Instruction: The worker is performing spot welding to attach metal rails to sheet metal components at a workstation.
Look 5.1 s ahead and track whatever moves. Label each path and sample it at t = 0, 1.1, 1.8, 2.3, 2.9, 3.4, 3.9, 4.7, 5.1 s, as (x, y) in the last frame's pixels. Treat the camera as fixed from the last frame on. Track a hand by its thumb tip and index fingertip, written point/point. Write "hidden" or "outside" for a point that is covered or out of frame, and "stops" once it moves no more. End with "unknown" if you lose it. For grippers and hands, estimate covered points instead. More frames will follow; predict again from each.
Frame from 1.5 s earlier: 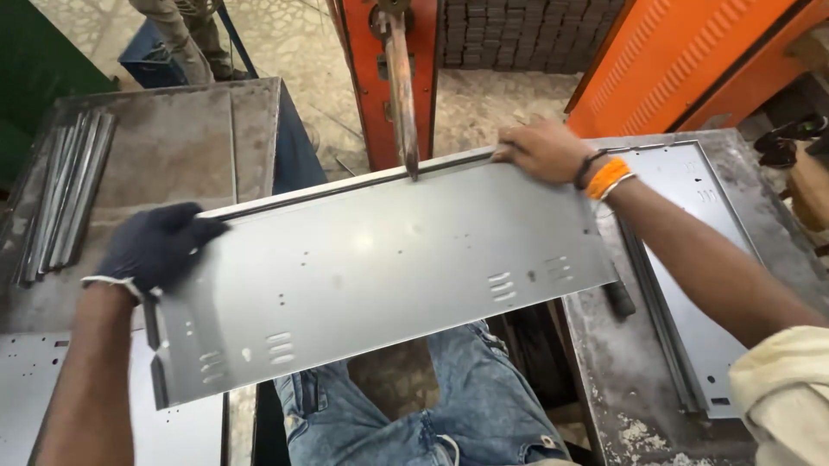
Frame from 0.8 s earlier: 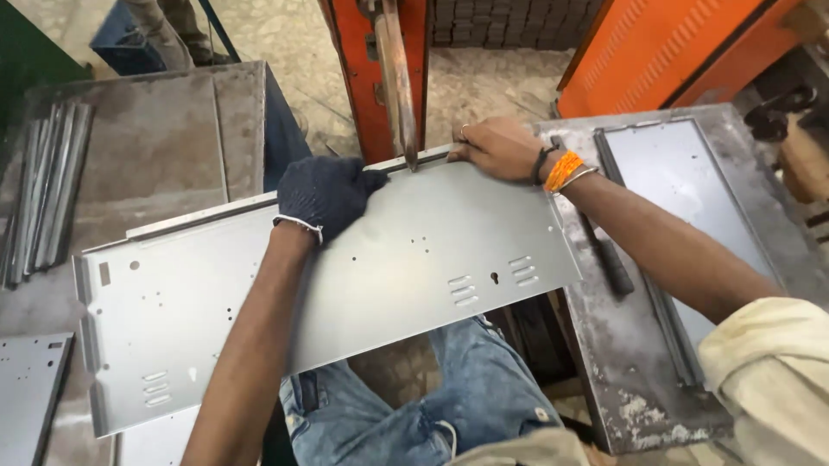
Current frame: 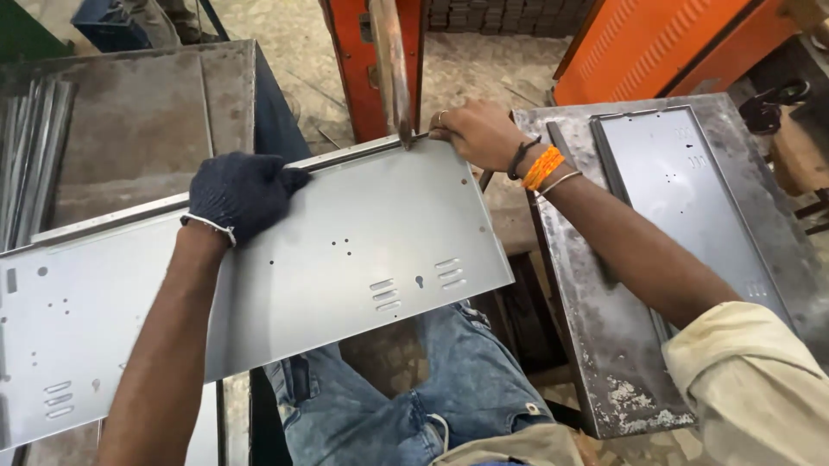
grey vented sheet metal panel: (253, 285) (347, 350) (338, 359) (326, 369) outside (168, 406) stops
grey vented sheet metal panel: (686, 217) (686, 217) (686, 217) (686, 217) (686, 217) (686, 217) (686, 217) (651, 222) (632, 234)
long thin metal bar: (246, 189) (341, 276) (319, 303) (476, 254) (441, 285) (425, 278) (671, 267) (647, 243) (762, 250)
narrow metal rail: (233, 189) (329, 284) (316, 298) (305, 304) outside (92, 425) stops
left hand: (305, 176)/(284, 184) (390, 291)/(373, 264) (380, 294)/(360, 278) (369, 315)/(344, 282) (80, 418)/(83, 410) (438, 291)/(440, 291) (593, 300)/(585, 283) (680, 293)/(669, 288) (666, 292)/(646, 266)
right hand: (443, 133)/(437, 136) (446, 262)/(436, 234) (402, 284)/(398, 263) (512, 245)/(514, 243) (479, 300)/(483, 294) (482, 322)/(494, 312) (678, 287)/(684, 280) (665, 285)/(674, 285) (752, 279)/(743, 285)

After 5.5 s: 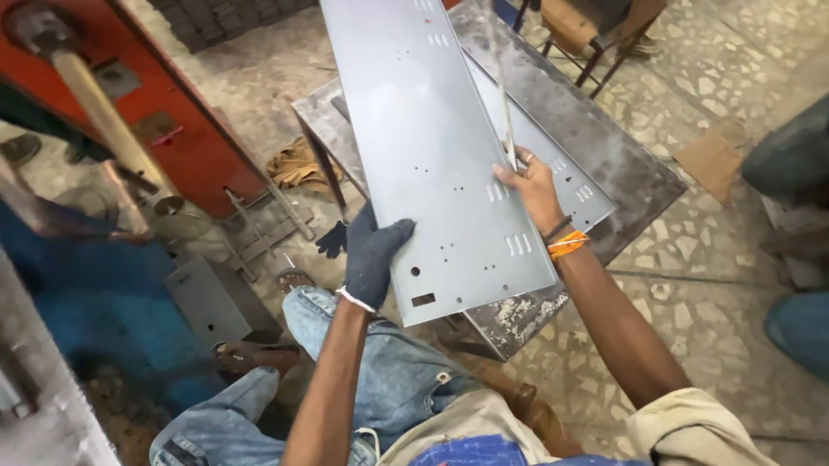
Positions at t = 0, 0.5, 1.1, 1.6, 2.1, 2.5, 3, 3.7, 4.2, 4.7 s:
grey vented sheet metal panel: (427, 142) (237, 206) (236, 211) (163, 263) (155, 245) (197, 230) (227, 207) (251, 210) (247, 206) (228, 209)
long thin metal bar: (504, 110) (317, 133) (300, 141) (227, 199) (196, 155) (22, 204) (92, 160) (113, 147) (108, 151) (105, 160)
narrow metal rail: hidden hidden hidden hidden hidden hidden hidden hidden (16, 431) outside
left hand: (408, 227)/(403, 200) (198, 351)/(200, 306) (167, 360)/(170, 319) (64, 430)/(67, 391) outside outside outside outside outside outside
right hand: (496, 172)/(499, 152) (328, 218)/(331, 176) (300, 232)/(303, 195) (266, 265)/(264, 252) (225, 154)/(235, 133) (75, 164)/(81, 114) (142, 132)/(163, 132) (185, 135)/(205, 133) (182, 134)/(204, 135) (138, 134)/(154, 134)

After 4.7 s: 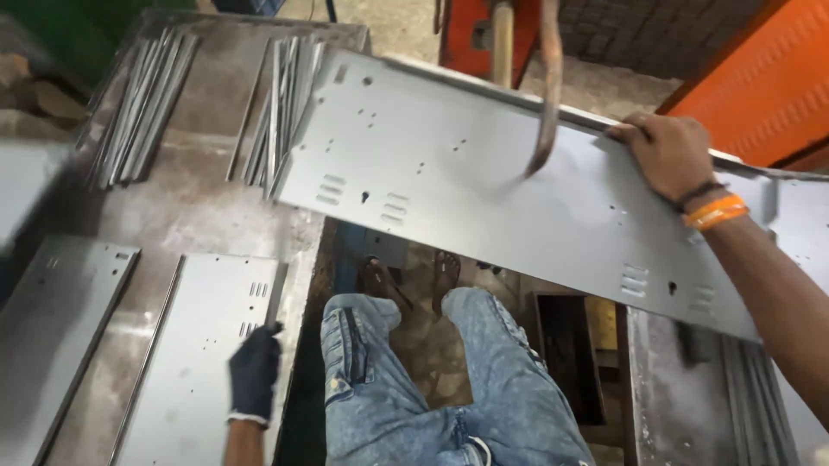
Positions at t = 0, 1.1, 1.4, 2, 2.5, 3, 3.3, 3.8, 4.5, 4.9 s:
long thin metal bar: (570, 123) (543, 110) (539, 109) (553, 112) (544, 112) (535, 110) (526, 112) (527, 112) (555, 110) (545, 112)
narrow metal rail: (280, 278) (356, 188) (327, 183) (539, 108) (523, 106) (518, 105) (511, 105) (512, 105) (535, 105) (533, 107)
left hand: (267, 334)/(279, 330) (207, 185)/(215, 187) (207, 194)/(205, 198) (419, 119)/(411, 108) (385, 104)/(370, 101) (357, 112)/(352, 108) (353, 113)/(350, 107) (351, 112)/(351, 92) (366, 119)/(369, 111) (368, 115)/(366, 104)
right hand: (623, 127)/(619, 131) (599, 101)/(617, 105) (594, 98)/(602, 101) (603, 100)/(617, 104) (602, 112)/(603, 106) (599, 110)/(597, 103) (593, 108)/(594, 101) (590, 107)/(587, 98) (601, 113)/(598, 100) (709, 107)/(716, 101)

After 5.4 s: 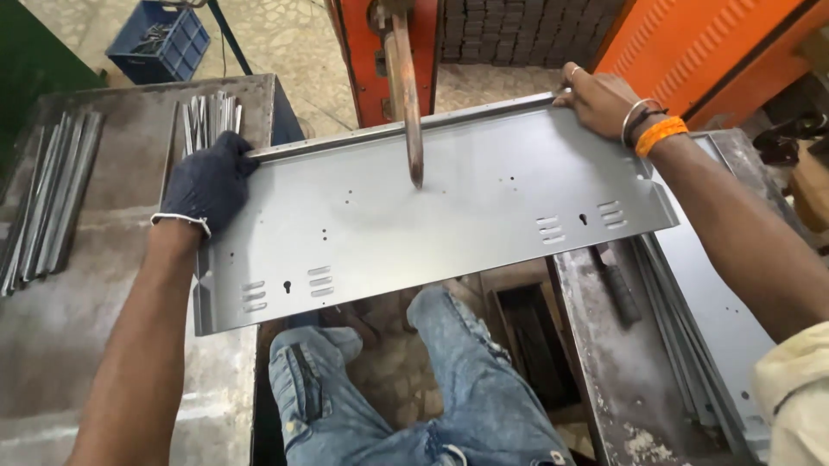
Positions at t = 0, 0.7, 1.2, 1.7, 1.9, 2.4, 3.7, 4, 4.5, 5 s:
grey vented sheet metal panel: (434, 211) (435, 273) (480, 260) (508, 250) (520, 253) (589, 249) (349, 295) (336, 300) (273, 316) (248, 324)
long thin metal bar: (414, 131) (414, 185) (469, 172) (503, 168) (509, 167) (563, 164) (340, 208) (328, 209) (265, 220) (241, 234)
narrow metal rail: (404, 127) (403, 185) (464, 170) (492, 164) (498, 164) (559, 159) (321, 211) (308, 210) (257, 224) (230, 234)
left hand: (250, 164)/(241, 155) (245, 221)/(235, 209) (306, 199)/(306, 181) (338, 194)/(330, 183) (346, 193)/(339, 182) (367, 149)/(357, 113) (375, 208)/(362, 179) (396, 198)/(378, 195) (346, 214)/(316, 220) (327, 221)/(292, 231)
right hand: (562, 97)/(567, 92) (569, 153)/(568, 148) (532, 161)/(549, 154) (548, 164)/(571, 162) (547, 164)/(578, 163) (599, 159)/(629, 158) (458, 173)/(470, 174) (455, 180)/(465, 177) (447, 179)/(454, 173) (456, 180)/(452, 177)

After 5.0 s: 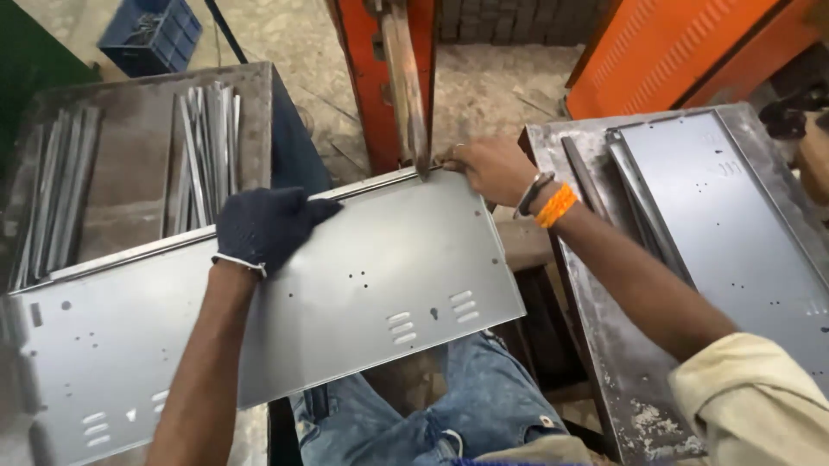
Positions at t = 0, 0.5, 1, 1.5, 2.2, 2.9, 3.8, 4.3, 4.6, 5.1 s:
grey vented sheet metal panel: (266, 311) (320, 347) (355, 365) (356, 366) (341, 379) (263, 431) (170, 418) stops
grey vented sheet metal panel: (732, 246) (732, 246) (732, 246) (732, 246) (732, 246) (732, 246) (732, 246) (732, 246) (732, 246) (773, 255)
long thin metal bar: (253, 223) (304, 285) (357, 307) (359, 314) (508, 278) (437, 286) (391, 317) (672, 264) (706, 284) (760, 271)
narrow metal rail: (244, 223) (297, 282) (346, 308) (345, 317) (329, 329) (194, 412) (114, 421) stops
left hand: (338, 207)/(303, 218) (374, 269)/(338, 276) (408, 319)/(387, 295) (412, 322)/(390, 302) (378, 338)/(358, 314) (209, 378)/(206, 386) (381, 309)/(389, 313) (545, 303)/(542, 291) (570, 301)/(569, 292) (589, 314)/(586, 306)
right hand: (464, 162)/(459, 159) (467, 225)/(466, 205) (457, 295)/(457, 258) (451, 300)/(448, 272) (550, 278)/(555, 267) (480, 305)/(492, 300) (432, 345)/(446, 335) (665, 262)/(674, 258) (683, 277)/(705, 272) (741, 263)/(742, 253)

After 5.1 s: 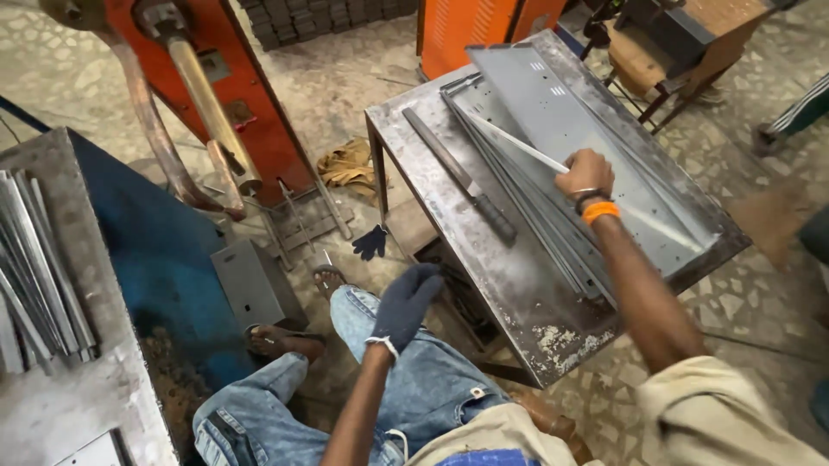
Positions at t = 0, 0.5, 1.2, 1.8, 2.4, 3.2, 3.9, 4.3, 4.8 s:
grey vented sheet metal panel: (583, 162) (495, 202) (295, 238) (219, 242) (222, 231) (264, 211) (273, 208) (273, 212) (276, 216)
long thin metal bar: (580, 179) (459, 185) (399, 171) (430, 148) (155, 168) (203, 133) (218, 131) stops
left hand: (437, 281)/(438, 273) (522, 258)/(502, 236) (258, 374)/(250, 317) (80, 344)/(38, 325) (14, 309)/outside outside (48, 340)/(34, 347) (42, 360)/(39, 368) (41, 353)/(42, 358)
right hand: (564, 177)/(563, 168) (471, 201)/(480, 196) (399, 238)/(388, 220) (417, 147)/(415, 146) (182, 157)/(197, 132) (234, 123)/(243, 112) (267, 138)/(278, 126) (265, 139)/(278, 129) (277, 139)/(286, 126)

